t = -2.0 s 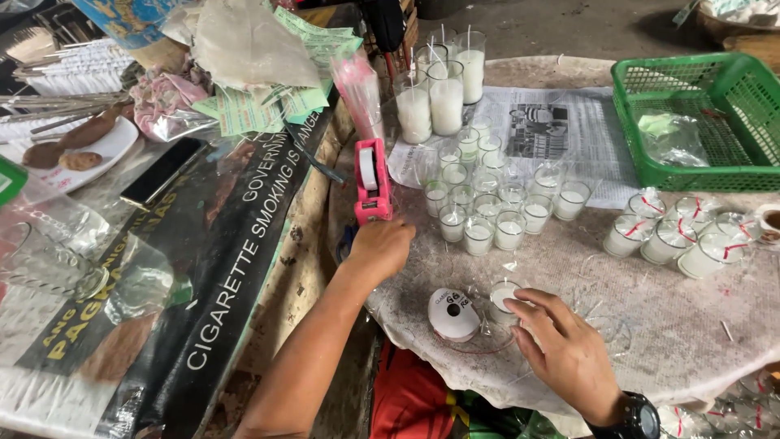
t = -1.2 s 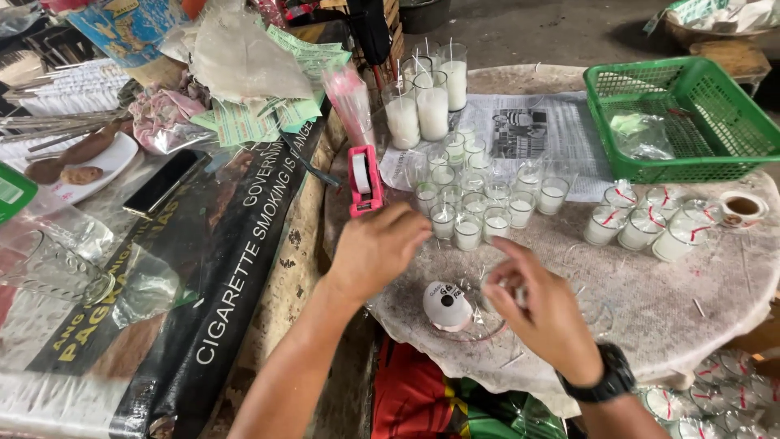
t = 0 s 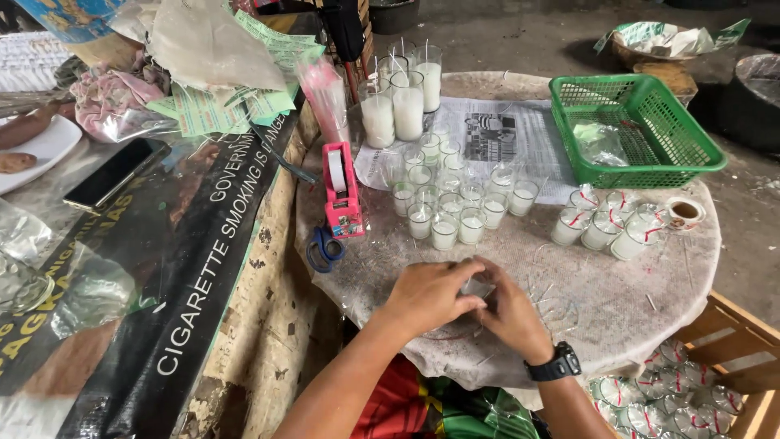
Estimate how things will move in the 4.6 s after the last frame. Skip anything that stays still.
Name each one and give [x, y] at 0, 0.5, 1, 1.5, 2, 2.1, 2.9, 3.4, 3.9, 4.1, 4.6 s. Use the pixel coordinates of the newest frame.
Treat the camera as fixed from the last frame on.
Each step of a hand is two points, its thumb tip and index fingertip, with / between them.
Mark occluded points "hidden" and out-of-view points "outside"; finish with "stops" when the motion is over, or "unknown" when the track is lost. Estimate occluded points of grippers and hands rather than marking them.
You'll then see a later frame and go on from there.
small glass candle in clear wrap: [478, 290] [474, 291] [470, 298] [472, 300] [473, 304] [472, 303] [471, 308] [475, 313] [472, 318] stops
white ribbon spool: [425, 303] [425, 303] [425, 303] [415, 287] [405, 270] [410, 273] stops
left hand: [476, 305]/[479, 273] [430, 247]/[440, 249] [439, 242]/[438, 251] [460, 309]/[464, 278] [457, 299]/[442, 262] [459, 304]/[451, 275] [471, 302]/[469, 298] [470, 303]/[467, 305] [470, 304]/[464, 309] [468, 304]/[464, 305] [466, 313]/[461, 305]
right hand: [469, 310]/[478, 259] [466, 310]/[474, 276] [468, 316]/[475, 273] [472, 313]/[469, 276] [476, 306]/[470, 277] [476, 306]/[472, 277] [479, 295]/[477, 289] [495, 303]/[477, 289] [481, 315]/[477, 295] [479, 309]/[476, 299] [480, 311]/[474, 304]

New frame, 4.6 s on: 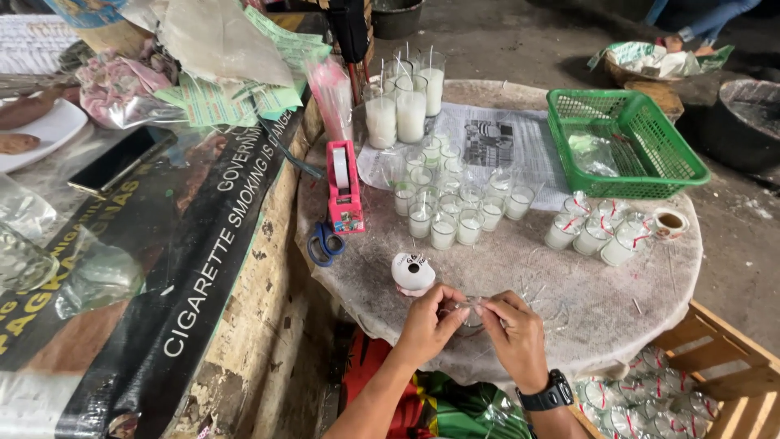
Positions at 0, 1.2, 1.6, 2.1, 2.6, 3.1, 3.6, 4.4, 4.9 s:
small glass candle in clear wrap: [469, 320] [466, 323] [461, 321] [501, 335] [495, 332] [478, 344] [483, 324] [504, 312] [518, 296]
left hand: [467, 310]/[462, 303] [467, 306]/[458, 309] [457, 309]/[461, 308] [431, 281]/[431, 283] [470, 334]/[464, 335] [471, 301]/[457, 304] [461, 296]/[449, 306] [500, 353]/[492, 359] [516, 355]/[513, 336]
right hand: [480, 309]/[474, 302] [473, 318]/[473, 315] [467, 313]/[469, 306] [519, 323]/[506, 318] [502, 321]/[496, 313] [482, 341]/[470, 330] [516, 313]/[499, 310] [544, 303]/[533, 305] [566, 297]/[556, 302]

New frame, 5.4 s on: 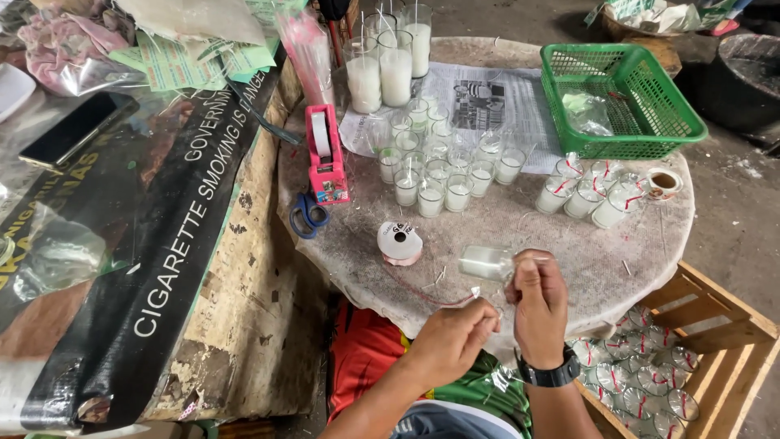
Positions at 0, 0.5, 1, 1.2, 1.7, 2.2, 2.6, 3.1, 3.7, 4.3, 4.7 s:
small glass candle in clear wrap: [485, 263] [475, 289] [473, 289] [474, 291] [471, 289] [478, 292] [483, 304] [479, 296] [475, 294] stops
left hand: [492, 321]/[491, 327] [446, 277]/[447, 289] [467, 318]/[468, 327] [467, 316]/[468, 325] [420, 296]/[421, 286] [474, 283]/[470, 283] [484, 287]/[482, 292] [484, 275]/[475, 273] [476, 277]/[470, 286] [464, 279]/[450, 275] [468, 275]/[455, 277]
right hand: [528, 262]/[514, 269] [481, 277]/[484, 280] [481, 278]/[481, 267] [495, 294]/[483, 285] [482, 284]/[475, 286] [485, 286]/[478, 284] [496, 295]/[484, 284] [491, 287]/[487, 284] [493, 296]/[490, 282] [502, 298]/[485, 305] [554, 313]/[528, 325]

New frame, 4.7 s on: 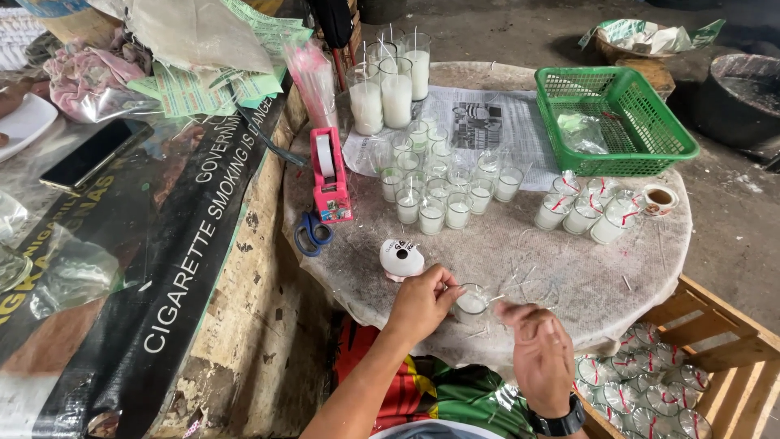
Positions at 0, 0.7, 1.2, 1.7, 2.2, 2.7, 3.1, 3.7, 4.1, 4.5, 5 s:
left hand: [465, 290]/[453, 292] [443, 265]/[443, 235] [471, 279]/[472, 280] [471, 283]/[468, 284] [479, 290]/[474, 290] [486, 291]/[478, 287] [476, 291]/[474, 298] [452, 291]/[440, 289] [452, 285]/[440, 287] [443, 281]/[426, 289] [310, 240]/[291, 230]
right hand: [548, 325]/[523, 337] [534, 365]/[510, 368] [499, 310]/[491, 299] [483, 306]/[482, 304] [485, 297]/[482, 295] [491, 300]/[489, 300] [491, 303]/[486, 300] [503, 332]/[514, 337] [509, 317]/[505, 336] [492, 319]/[495, 327] [473, 321]/[476, 318]

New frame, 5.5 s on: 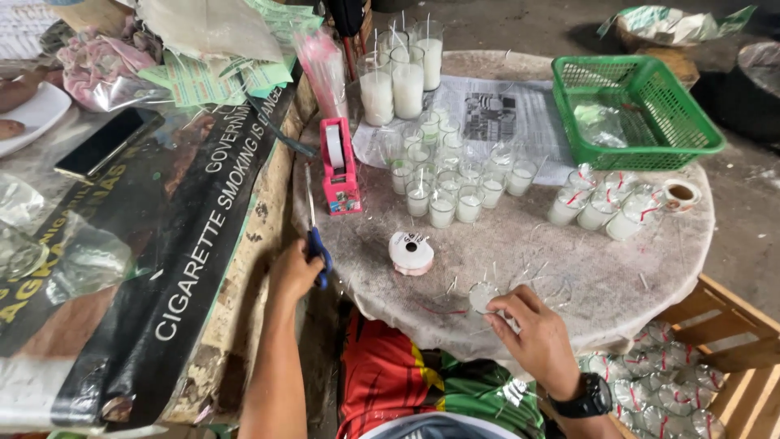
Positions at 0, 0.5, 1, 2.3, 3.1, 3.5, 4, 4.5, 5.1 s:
small glass candle in clear wrap: [484, 299] [485, 298] [486, 298] [480, 295] [523, 276] [514, 281] [483, 290] stops
blue-handled scissors: [316, 244] [355, 292] [443, 382] [371, 273] [344, 232] [332, 238] stops
thin red ribbon: [448, 312] [448, 312] [448, 312] [448, 312] [448, 312] [457, 292] [467, 268] [454, 274] [468, 248]
left hand: [320, 259]/[312, 252] [368, 305]/[368, 283] [432, 420]/[449, 398] [372, 293]/[379, 272] [344, 235]/[342, 228] [465, 311]/[460, 311] [451, 273]/[451, 279] [453, 310]/[432, 320] [458, 256]/[455, 258]
right hand: [488, 318]/[492, 310] [464, 305]/[465, 293] [519, 276]/[502, 281] [486, 315]/[493, 270] [508, 283]/[522, 259] [499, 292]/[515, 266] [476, 297]/[482, 270] [487, 281]/[486, 285] [526, 268]/[514, 263]

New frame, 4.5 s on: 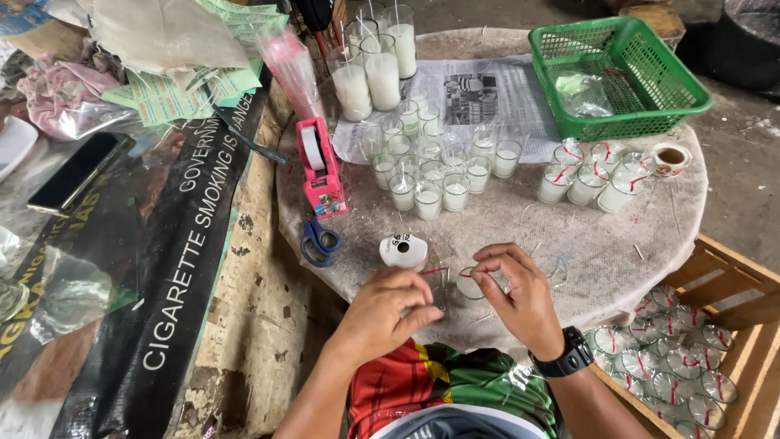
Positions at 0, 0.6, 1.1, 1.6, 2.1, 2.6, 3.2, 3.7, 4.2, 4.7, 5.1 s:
thin red ribbon: [436, 271] [452, 241] [475, 262] [483, 292] [471, 282] [463, 269] [469, 268] [475, 280] [473, 281] [474, 283] [470, 275]
left hand: [441, 306]/[422, 317] [445, 248]/[443, 250] [462, 265]/[460, 264] [478, 296]/[482, 284] [472, 290]/[467, 291] [470, 268]/[470, 271] [472, 263]/[470, 268] [476, 267]/[468, 267] [470, 269]/[467, 275] stops
right hand: [475, 272]/[475, 276] [515, 253]/[504, 249] [492, 261]/[487, 264] [491, 296]/[494, 291] [485, 282]/[473, 273] [482, 275]/[478, 272] [484, 273]/[480, 276] [486, 274]/[484, 285] [485, 274]/[483, 285] [489, 275]/[484, 284] [509, 268]/[508, 248]

